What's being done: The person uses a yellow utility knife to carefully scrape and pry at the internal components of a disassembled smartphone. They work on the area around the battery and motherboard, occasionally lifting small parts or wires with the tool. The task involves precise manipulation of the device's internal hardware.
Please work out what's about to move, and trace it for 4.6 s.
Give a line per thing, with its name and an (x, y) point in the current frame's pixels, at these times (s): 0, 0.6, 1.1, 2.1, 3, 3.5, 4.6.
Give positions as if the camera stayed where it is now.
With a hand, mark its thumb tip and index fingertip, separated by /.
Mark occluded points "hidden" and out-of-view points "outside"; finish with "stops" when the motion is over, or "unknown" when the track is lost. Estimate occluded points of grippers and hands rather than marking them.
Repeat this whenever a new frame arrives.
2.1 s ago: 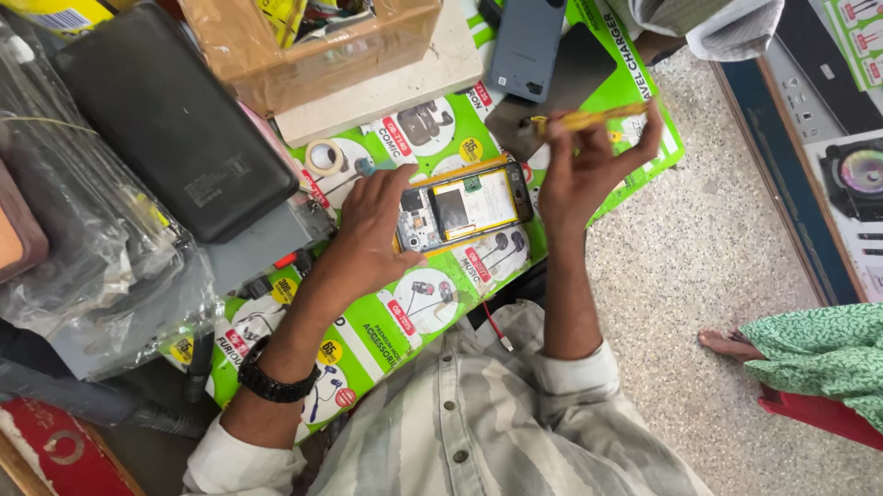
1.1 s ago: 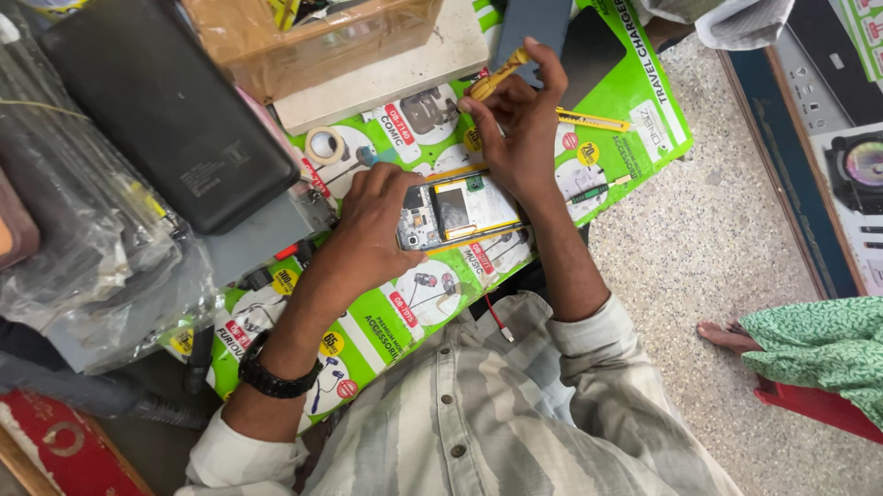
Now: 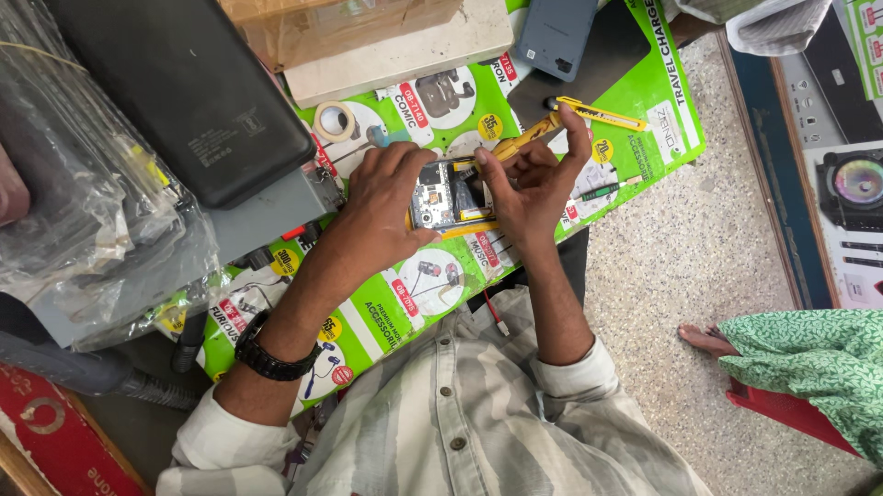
yellow precision screwdriver: (513, 145) (507, 132) (508, 133) (510, 137) (509, 134) (504, 130) (503, 130)
left hand: (433, 238)/(433, 157) (433, 241)/(432, 158) (432, 242)/(432, 158) (433, 244)/(445, 177) (430, 243)/(432, 156) stops
right hand: (484, 157)/(564, 112) (480, 141)/(553, 87) (481, 140)/(554, 88) (487, 141)/(565, 92) (483, 136)/(550, 83) (478, 131)/(541, 79) (480, 129)/(545, 81)

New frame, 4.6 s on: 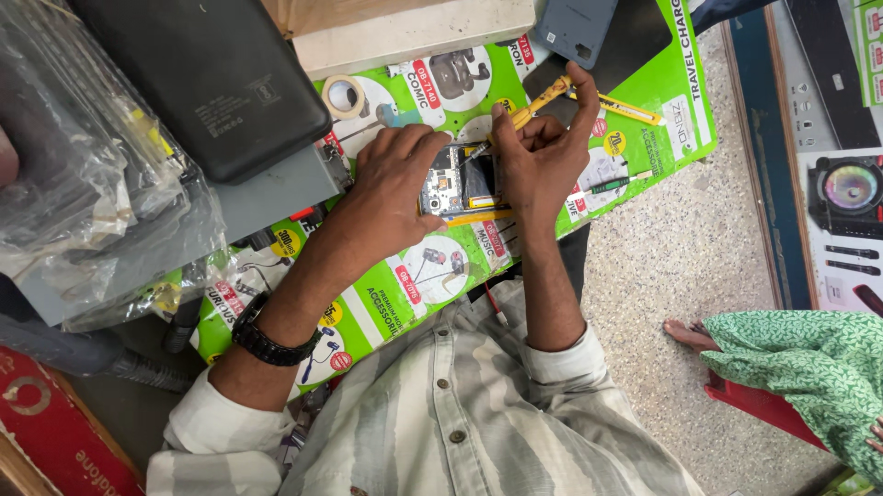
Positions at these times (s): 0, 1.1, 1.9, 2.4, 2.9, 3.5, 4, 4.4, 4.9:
left hand: (439, 229)/(447, 139) (441, 230)/(447, 139) (441, 230)/(448, 139) (441, 231)/(448, 138) (441, 231)/(462, 158) (440, 227)/(458, 156) (442, 223)/(446, 139) (441, 223)/(455, 150) (440, 228)/(457, 155)
right hand: (499, 113)/(573, 66) (500, 114)/(574, 67) (501, 116)/(579, 71) (506, 113)/(582, 71) (503, 114)/(578, 68) (507, 110)/(584, 70) (508, 114)/(587, 76) (505, 118)/(585, 86) (505, 121)/(591, 91)

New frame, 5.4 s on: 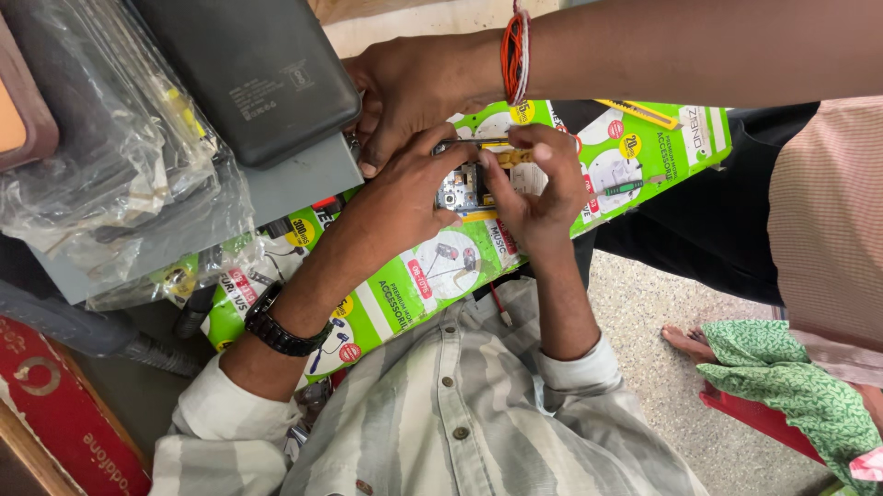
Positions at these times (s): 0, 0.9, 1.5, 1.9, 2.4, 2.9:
right hand: (489, 158)/(543, 141) (508, 164)/(539, 132) (532, 157)/(557, 141) (526, 159)/(559, 149) (515, 158)/(559, 146) (517, 157)/(552, 148)

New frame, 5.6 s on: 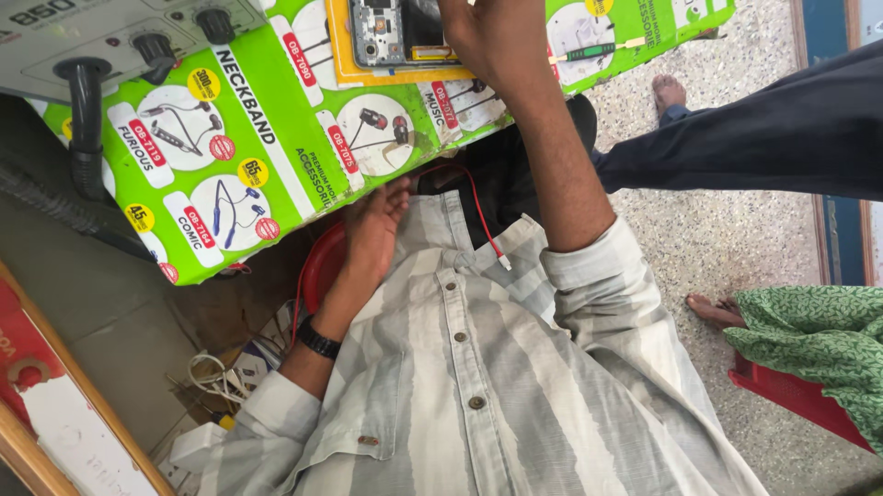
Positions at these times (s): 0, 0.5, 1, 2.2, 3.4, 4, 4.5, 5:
opened smartphone: (417, 30) (417, 30) (417, 30) (457, 27) (460, 52) stops
left hand: (385, 180)/(397, 173) (392, 174)/(367, 156) (385, 189)/(366, 171) (396, 45)/outside (387, 67)/outside (388, 69)/outside (390, 69)/outside (380, 64)/(394, 21)

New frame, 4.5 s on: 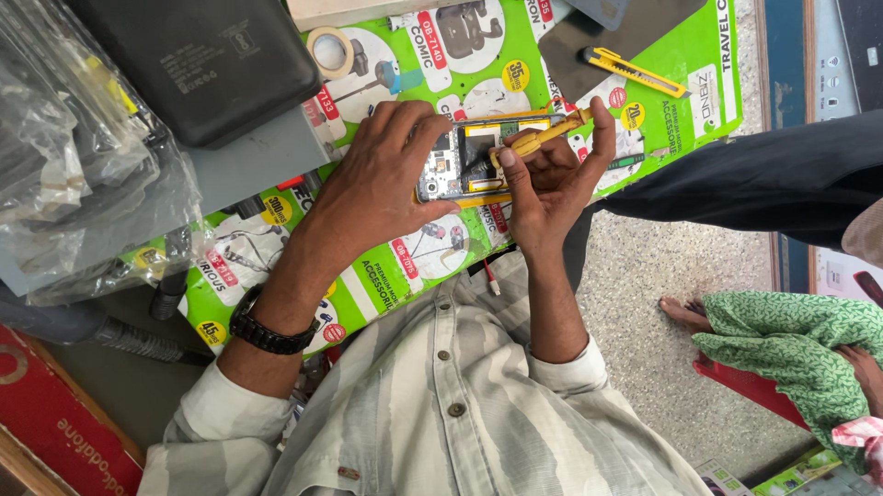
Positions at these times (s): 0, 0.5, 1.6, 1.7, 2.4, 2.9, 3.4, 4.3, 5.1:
yellow precision screwdriver: (531, 142) (533, 144) (537, 148) (538, 148) (539, 147) (539, 149) (537, 152) (538, 157) (515, 183)
left hand: (449, 214)/(448, 123) (444, 218)/(458, 189) (446, 215)/(455, 190) (446, 215)/(455, 190) (445, 218)/(458, 186) (450, 215)/(451, 190) stops
right hand: (508, 152)/(598, 110) (510, 152)/(599, 113) (516, 154)/(605, 122) (516, 154)/(605, 124) (515, 153)/(604, 123) (519, 156)/(609, 125) (514, 156)/(604, 128) (512, 162)/(601, 141) (490, 181)/(560, 177)

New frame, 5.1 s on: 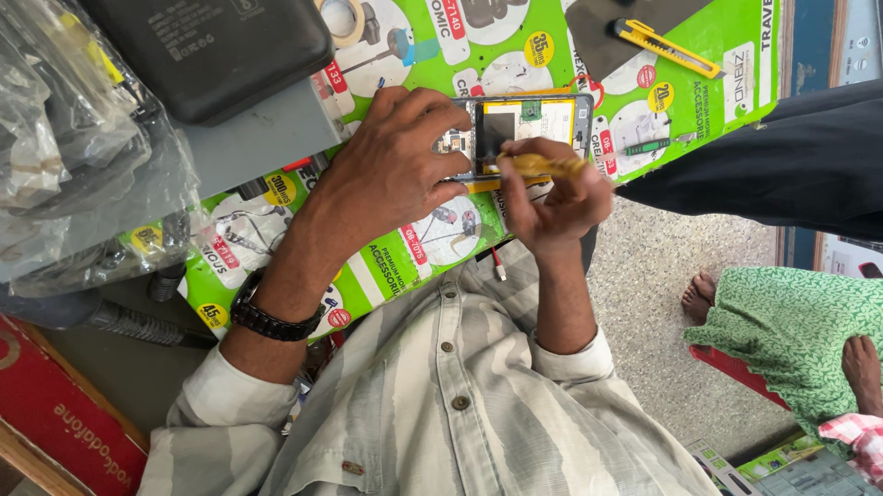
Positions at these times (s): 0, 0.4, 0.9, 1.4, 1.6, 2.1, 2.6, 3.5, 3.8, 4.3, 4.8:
yellow precision screwdriver: (535, 165) (513, 168) (512, 171) (523, 170) (534, 179) (540, 165) (535, 164) (534, 158) (535, 181) stops
left hand: (457, 198)/(457, 173) (457, 199)/(457, 170) (454, 197)/(469, 103) (450, 200)/(469, 86) (450, 200)/(469, 73) (462, 200)/(467, 95) (460, 200)/(481, 94) (468, 182)/(491, 127) (455, 199)/(476, 108) stops
right hand: (505, 161)/(590, 162) (517, 178)/(549, 158) (519, 186)/(546, 180) (526, 194)/(567, 172) (546, 180)/(582, 182) (534, 163)/(590, 153) (522, 173)/(584, 153) (499, 172)/(578, 154) (498, 190)/(583, 192) (503, 177)/(578, 179) (504, 186)/(577, 182)

